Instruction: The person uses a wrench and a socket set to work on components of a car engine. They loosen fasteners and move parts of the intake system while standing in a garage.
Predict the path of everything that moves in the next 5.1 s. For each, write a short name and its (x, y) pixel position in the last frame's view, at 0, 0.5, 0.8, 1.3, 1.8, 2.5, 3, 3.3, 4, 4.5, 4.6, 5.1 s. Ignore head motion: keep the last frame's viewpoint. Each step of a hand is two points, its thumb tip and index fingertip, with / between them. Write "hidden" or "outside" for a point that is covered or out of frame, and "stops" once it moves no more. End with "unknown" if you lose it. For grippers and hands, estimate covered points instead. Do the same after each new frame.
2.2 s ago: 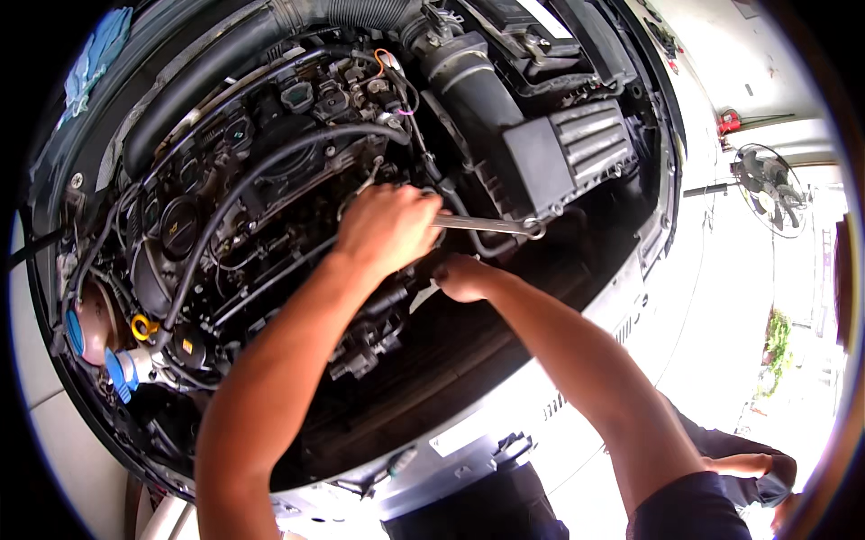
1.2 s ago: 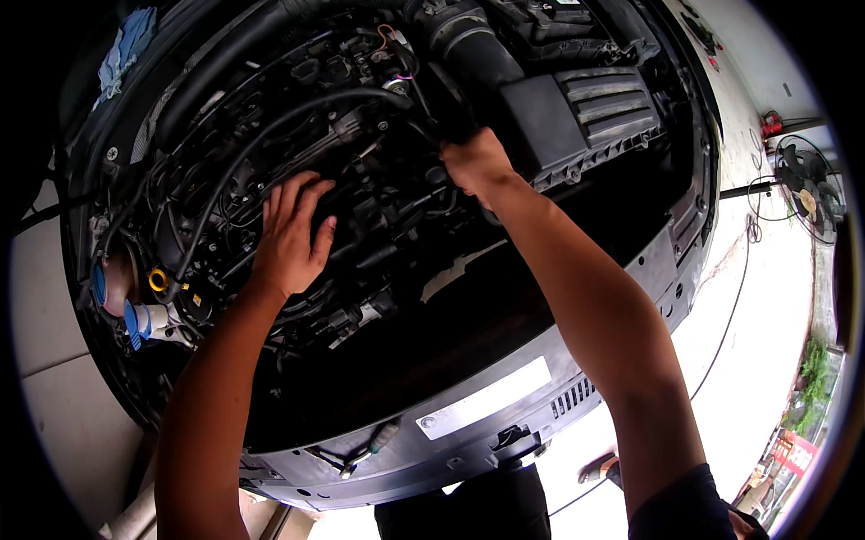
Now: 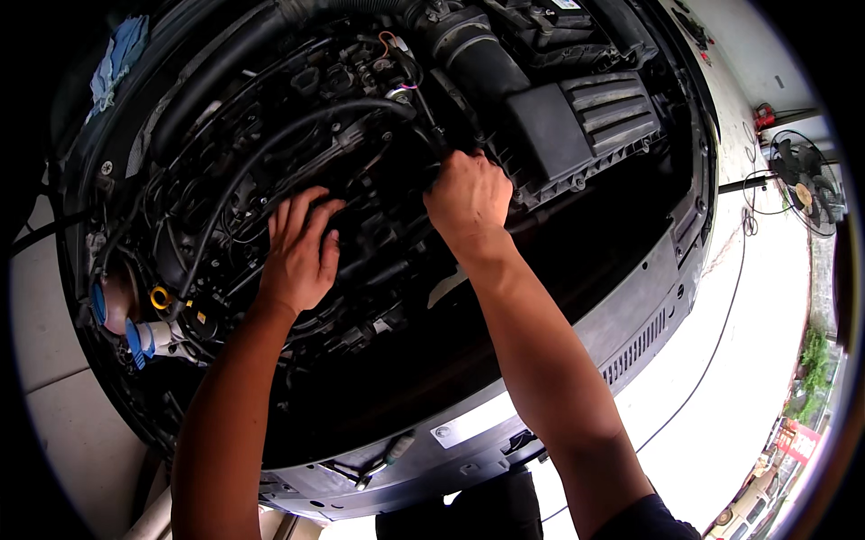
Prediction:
right hand: (446, 187)/(449, 182) (448, 187)/(452, 174) (412, 182)/(420, 177) (473, 189)/(478, 180) (433, 184)/(438, 180) (410, 184)/(419, 173) (405, 181)/(404, 173) (451, 198)/(439, 182) (445, 192)/(451, 174) (442, 158)/(462, 164) (442, 159)/(466, 164) (407, 152)/(416, 144)

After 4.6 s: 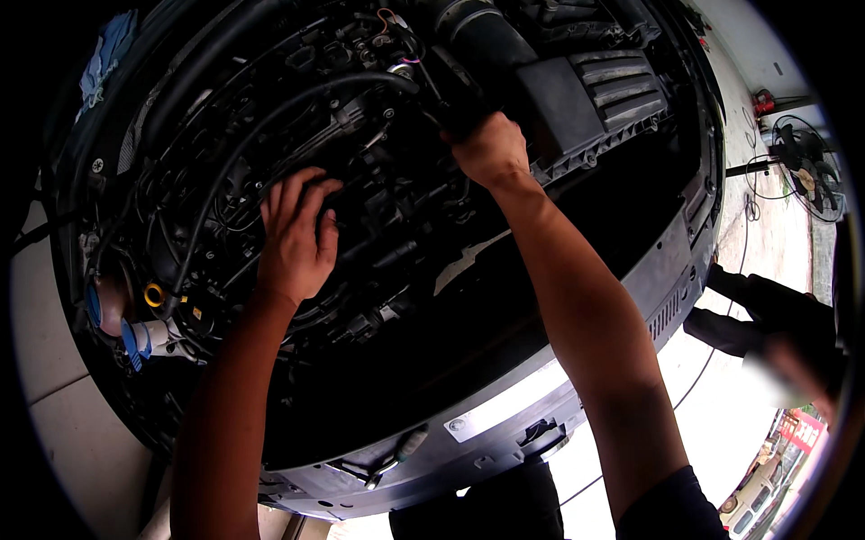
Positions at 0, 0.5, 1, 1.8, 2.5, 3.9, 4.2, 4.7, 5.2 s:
silver combination wrench: hidden hidden hidden hidden hidden (372, 274) (369, 287) (377, 302) (369, 295)
left hand: (325, 213)/(334, 186) (325, 213)/(333, 184) (327, 215)/(336, 188) (325, 217)/(335, 190) (330, 216)/(339, 188) (342, 219)/(351, 198) (335, 232)/(354, 202) (339, 256)/(353, 221) (339, 252)/(351, 214)
right hand: (446, 136)/(471, 142) (410, 129)/(419, 121) (464, 153)/(463, 137) (444, 102)/(444, 97) (387, 140)/(401, 114) (475, 219)/(469, 211) (460, 161)/(449, 154) (436, 108)/(429, 109) (407, 116)/(406, 113)

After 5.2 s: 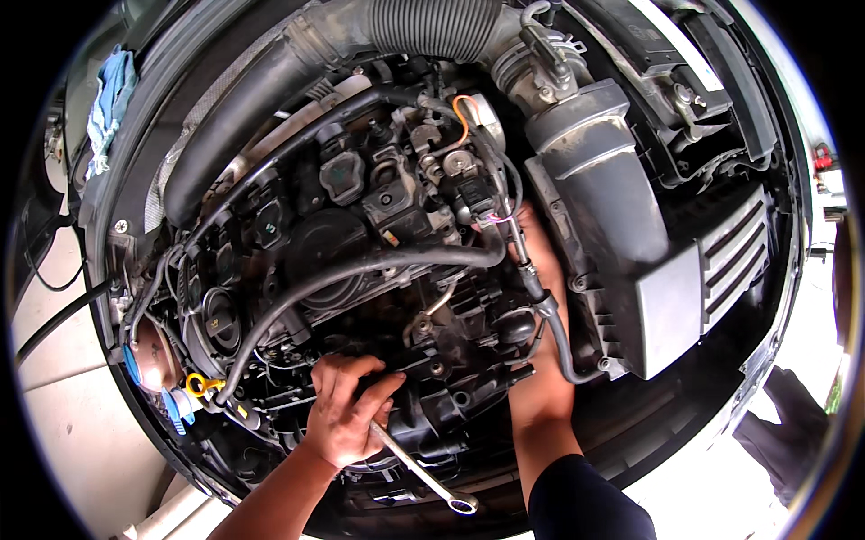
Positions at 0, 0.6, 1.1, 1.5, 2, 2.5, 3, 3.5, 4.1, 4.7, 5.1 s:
right hand: (476, 223)/(475, 221) (468, 225)/(471, 220) (460, 229)/(461, 212) (468, 217)/(470, 213) (463, 219)/(470, 193) (477, 212)/(477, 198) (470, 219)/(474, 215) (472, 228)/(472, 227) (476, 221)/(473, 217) (466, 221)/(461, 217) (481, 205)/(476, 216)

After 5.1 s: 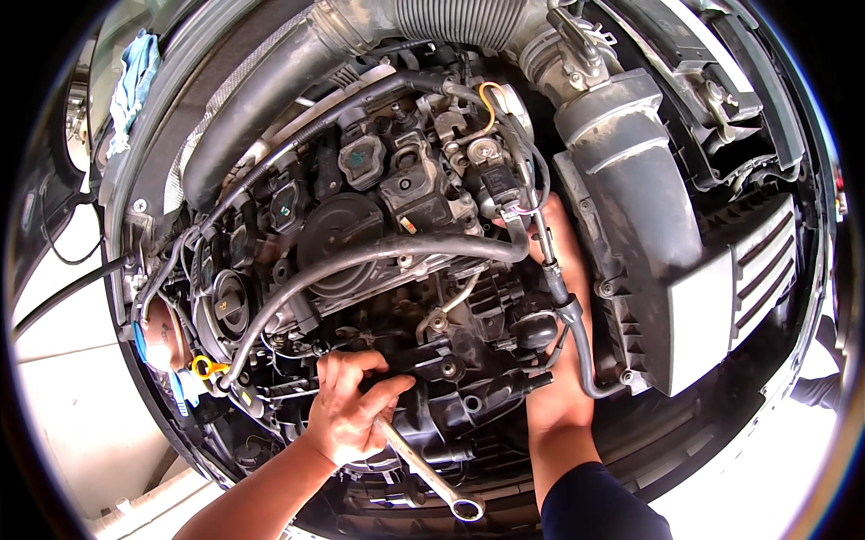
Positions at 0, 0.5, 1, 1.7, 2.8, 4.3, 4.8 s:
silver combination wrench: (418, 464) (414, 465) (400, 469) (410, 468) (408, 464) hidden hidden
left hand: (391, 404)/(408, 382) (388, 404)/(405, 383) (383, 406)/(395, 385) (386, 404)/(401, 384) (386, 403)/(402, 384) (412, 358)/(381, 307) (409, 358)/(394, 307)
right hand: (510, 204)/(505, 214) (501, 219)/(495, 214) (482, 223)/(483, 212) (490, 219)/(490, 211) (493, 221)/(495, 219) (582, 340)/(587, 338) (561, 301)/(562, 302)

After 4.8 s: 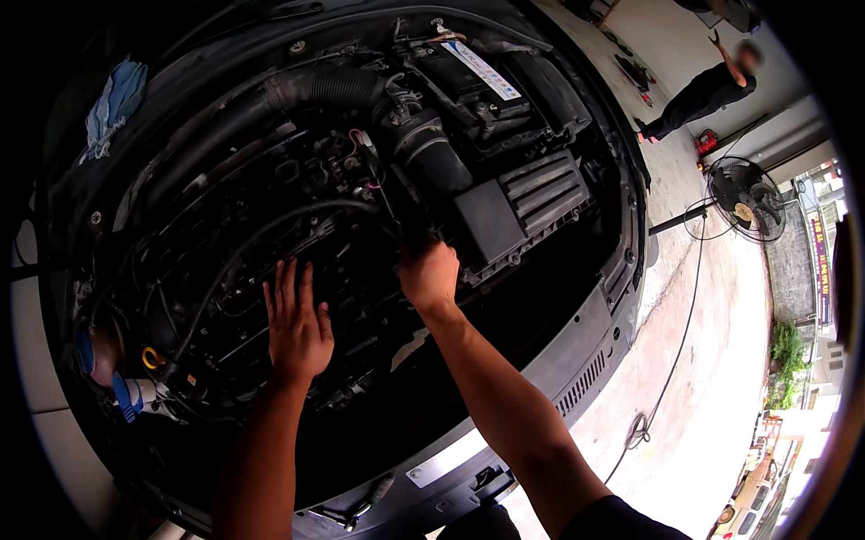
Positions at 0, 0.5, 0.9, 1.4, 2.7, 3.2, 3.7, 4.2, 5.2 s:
right hand: (408, 247)/(410, 250) (413, 240)/(417, 240) (377, 251)/(384, 250) (404, 263)/(406, 270) (406, 254)/(404, 250) (392, 258)/(389, 255) (359, 267)/(364, 261) (417, 279)/(417, 271) (396, 240)/(407, 243)

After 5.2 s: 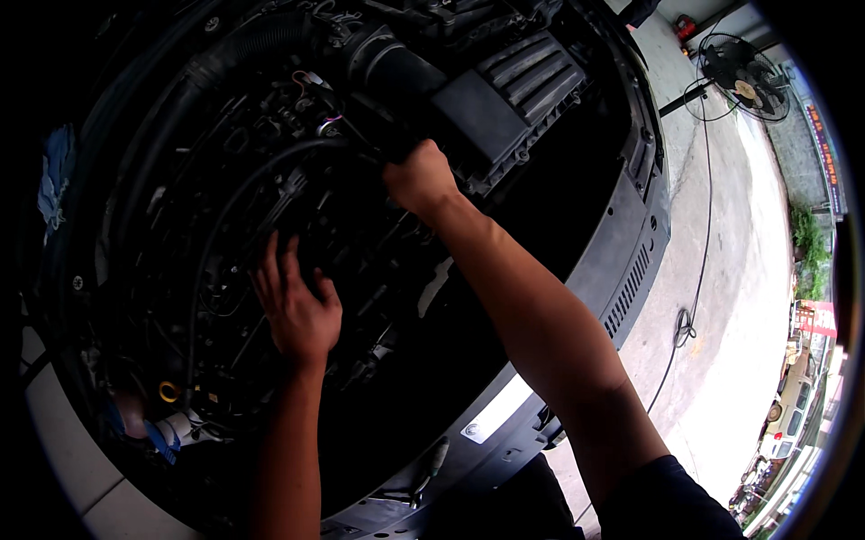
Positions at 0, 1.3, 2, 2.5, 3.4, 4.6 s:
silver combination wrench: hidden hidden hidden hidden (373, 277) (368, 351)
left hand: (311, 273)/(290, 236) (317, 275)/(295, 241) (313, 279)/(292, 243) (326, 268)/(308, 237) (334, 264)/(293, 223) (326, 289)/(325, 276)
right hand: (381, 171)/(396, 172) (389, 204)/(386, 181) (400, 229)/(402, 214) (412, 166)/(411, 169) (402, 350)/(393, 294) (376, 167)/(373, 161)

